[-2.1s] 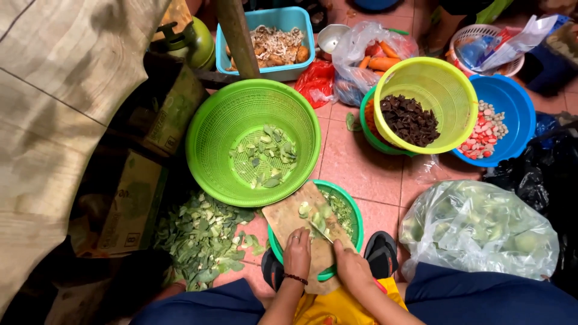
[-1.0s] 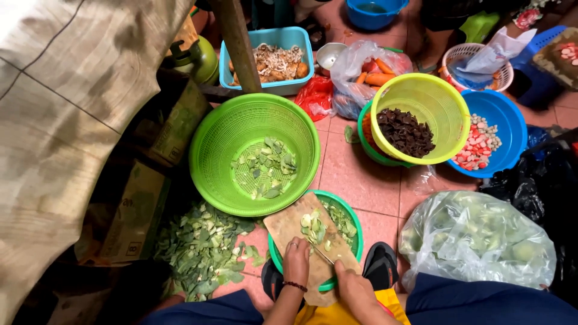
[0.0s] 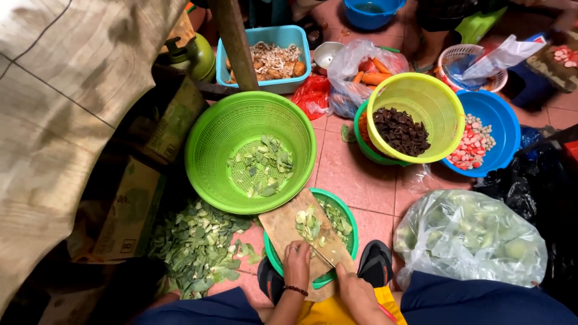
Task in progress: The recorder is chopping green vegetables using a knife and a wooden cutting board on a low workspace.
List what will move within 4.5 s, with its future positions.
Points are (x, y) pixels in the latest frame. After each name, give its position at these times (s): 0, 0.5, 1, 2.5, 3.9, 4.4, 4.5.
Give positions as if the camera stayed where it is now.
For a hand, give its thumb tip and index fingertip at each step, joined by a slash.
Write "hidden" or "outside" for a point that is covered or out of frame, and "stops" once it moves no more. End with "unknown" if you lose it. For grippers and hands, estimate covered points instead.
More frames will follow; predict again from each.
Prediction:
red-handled kitchen knife: (328, 263) (320, 254) (322, 259) (310, 244) (318, 250) stops
right hand: (343, 281)/(343, 274) (335, 268)/(333, 260) (335, 276)/(335, 268) (321, 259)/(326, 240) (330, 268)/(331, 250) (335, 268)/(333, 259) (336, 267)/(336, 261)

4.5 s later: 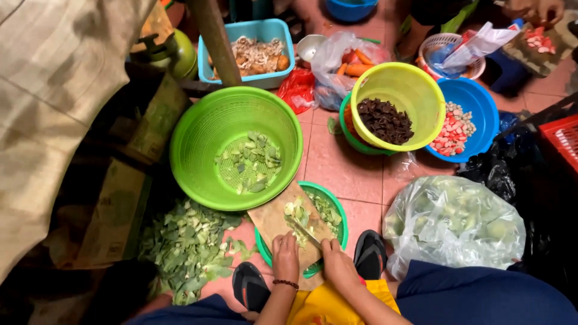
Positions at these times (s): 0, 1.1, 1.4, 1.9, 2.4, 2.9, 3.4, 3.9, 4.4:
red-handled kitchen knife: (312, 238) (315, 246) (315, 245) (314, 245) (316, 251) (314, 249) (316, 250) (316, 253) (318, 255)
right hand: (326, 256)/(326, 249) (333, 262)/(330, 254) (332, 260)/(328, 249) (330, 260)/(326, 246) (334, 267)/(331, 258) (331, 265)/(327, 256) (334, 269)/(331, 258) (333, 272)/(330, 261) (336, 273)/(332, 262)

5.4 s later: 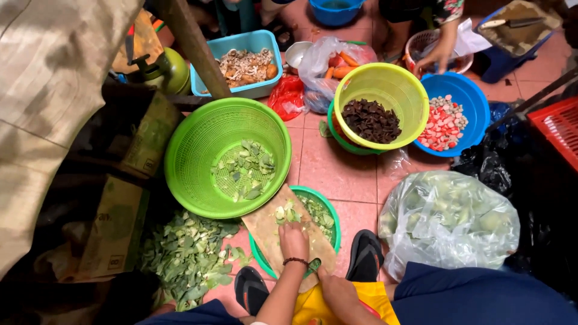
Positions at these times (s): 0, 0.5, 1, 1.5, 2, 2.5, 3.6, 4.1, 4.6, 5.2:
red-handled kitchen knife: (314, 270) (313, 268) (309, 266) (310, 264) (314, 272) (355, 298) (306, 260) (347, 294) (296, 251) (288, 236)
pile of chopped green vegetables: (289, 217) (291, 224) (294, 231) stops
left hand: (304, 231)/(301, 226) (297, 213)/(298, 209) (281, 197)/(282, 191) (297, 215)/(290, 198) (286, 209)/(283, 202) (332, 226)/(331, 227) (273, 221)/(276, 220) (328, 222)/(327, 222) (274, 241)/(274, 234) (274, 233)/(269, 227)
right hand: (325, 281)/(324, 272) (325, 280)/(324, 271) (325, 280)/(324, 274) (325, 278)/(324, 272) (317, 277)/(315, 270) (318, 275)/(319, 274) (318, 271)/(319, 267) (310, 272)/(313, 274) (308, 263)/(311, 260) (295, 249)/(299, 252)

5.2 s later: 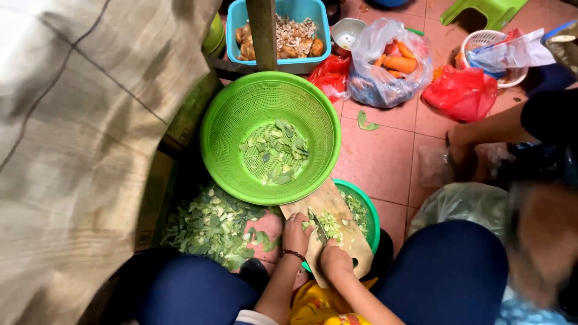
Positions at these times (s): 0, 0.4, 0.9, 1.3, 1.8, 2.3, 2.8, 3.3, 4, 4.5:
red-handled kitchen knife: (322, 232) (324, 230) (328, 220) (332, 232) (334, 236) (340, 249) (342, 254) (336, 250) (336, 250) (342, 253)
small bunch of green vegetable stems: (309, 223) (312, 223) (320, 229) (320, 227) (323, 228) hidden hidden hidden hidden hidden
left hand: (311, 229)/(308, 222) (313, 227)/(314, 220) (319, 235)/(317, 226) (320, 231)/(317, 223) (320, 242)/(323, 233) (328, 245)/(328, 236) (324, 247)/(328, 237) (321, 245)/(323, 241) (324, 248)/(321, 239) (327, 246)/(326, 239)
right hand: (329, 247)/(330, 250) (331, 244)/(334, 247) (333, 240)/(338, 240) (344, 256)/(346, 249) (345, 258)/(348, 249) (351, 272)/(353, 262) (353, 275)/(355, 268) (348, 268)/(348, 258) (348, 268)/(348, 261) (354, 277)/(355, 270)

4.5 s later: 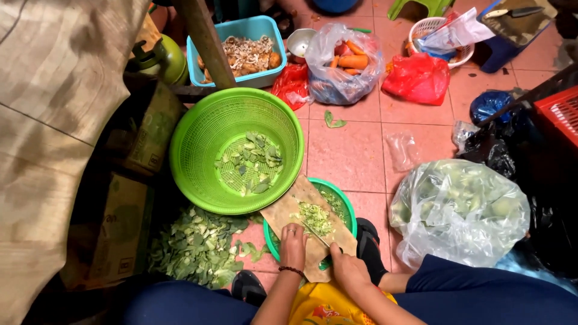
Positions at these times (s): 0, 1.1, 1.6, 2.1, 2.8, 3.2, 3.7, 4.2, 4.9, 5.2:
left hand: (307, 237)/(304, 230) (304, 239)/(302, 232) (305, 236)/(303, 233) (301, 236)/(300, 235) (301, 238)/(300, 237) (301, 239)/(301, 237) (300, 239)/(300, 237) (299, 240)/(300, 238) (298, 238)/(297, 239) (295, 238)/(296, 240)
right hand: (337, 260)/(338, 254) (332, 253)/(332, 249) (326, 255)/(327, 250) (333, 262)/(334, 256) (333, 263)/(334, 257) (331, 259)/(331, 253) (329, 259)/(328, 252) (337, 261)/(336, 252) (333, 264)/(333, 257) (333, 265)/(331, 257)

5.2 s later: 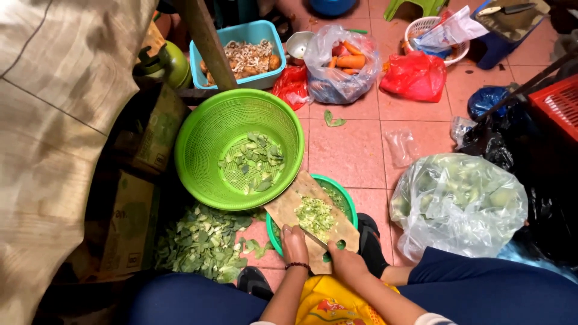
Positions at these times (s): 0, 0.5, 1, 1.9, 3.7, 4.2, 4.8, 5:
red-handled kitchen knife: (320, 243) (312, 243) (310, 233) (325, 215) (309, 237) (310, 225) (318, 217) (322, 213)
wooden cutting board: (312, 221) (309, 220) (299, 234) (303, 242) (303, 230) stops
pile of chopped green vegetables: (315, 217) (315, 217) (314, 218) (329, 198) hidden hidden hidden hidden
handful of green vegetable leaves: hidden hidden hidden (255, 161) (266, 167) (259, 160) (298, 217) (298, 217)
left hand: (299, 232)/(299, 234) (284, 232)/(278, 231) (279, 242)/(273, 239) (270, 245)/(269, 238) (264, 163)/(267, 156) (262, 162)/(258, 154) (277, 208)/(277, 199) (268, 225)/(275, 217)
right hand: (336, 258)/(334, 250) (331, 258)/(325, 246) (325, 243)/(324, 236) (336, 229)/(338, 223) (317, 247)/(319, 238) (321, 238)/(320, 233) (329, 232)/(329, 227) (332, 234)/(332, 224)

